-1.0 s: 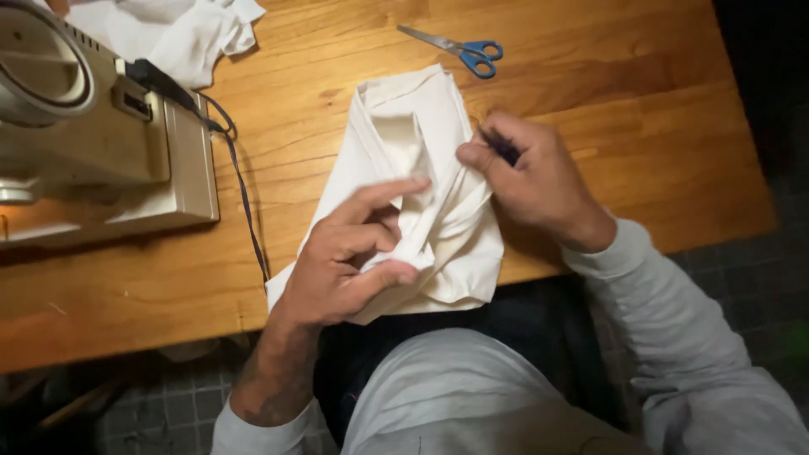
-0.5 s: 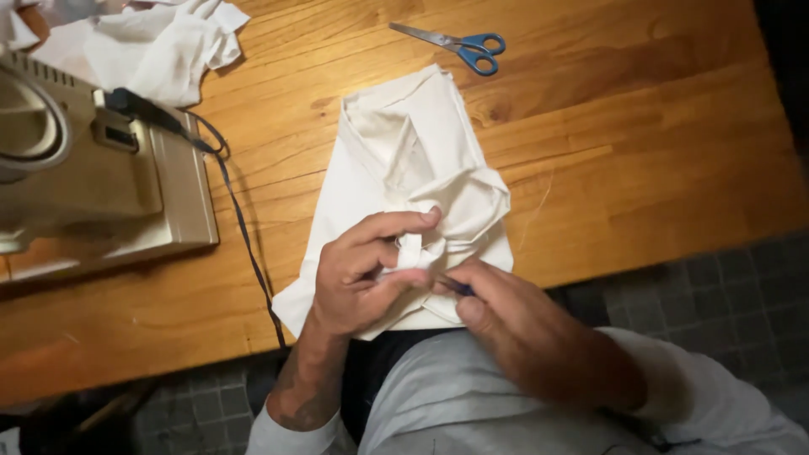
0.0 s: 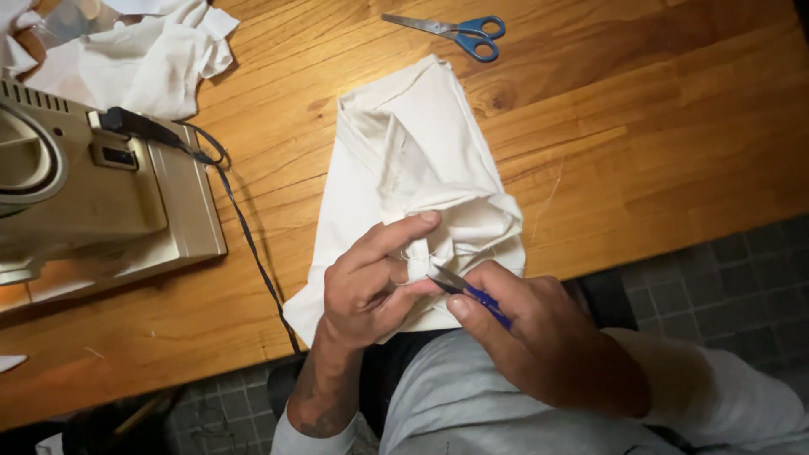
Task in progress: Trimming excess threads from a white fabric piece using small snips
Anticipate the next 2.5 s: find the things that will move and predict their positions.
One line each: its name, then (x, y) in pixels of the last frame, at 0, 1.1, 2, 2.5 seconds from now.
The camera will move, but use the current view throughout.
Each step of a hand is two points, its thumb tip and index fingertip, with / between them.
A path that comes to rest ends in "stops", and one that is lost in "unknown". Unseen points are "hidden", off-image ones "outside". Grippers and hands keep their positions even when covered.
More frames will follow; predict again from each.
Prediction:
white fabric piece: (411, 202) (400, 216) (395, 217) (401, 213)
small purple thread snips: (473, 294) (488, 291) (441, 298) (416, 304)
left hand: (438, 285)/(403, 290) (430, 289)/(410, 288) (392, 290)/(377, 285) (377, 294)/(369, 292)
right hand: (455, 304)/(474, 312) (459, 289)/(469, 308) (413, 300)/(430, 309) (393, 311)/(419, 319)

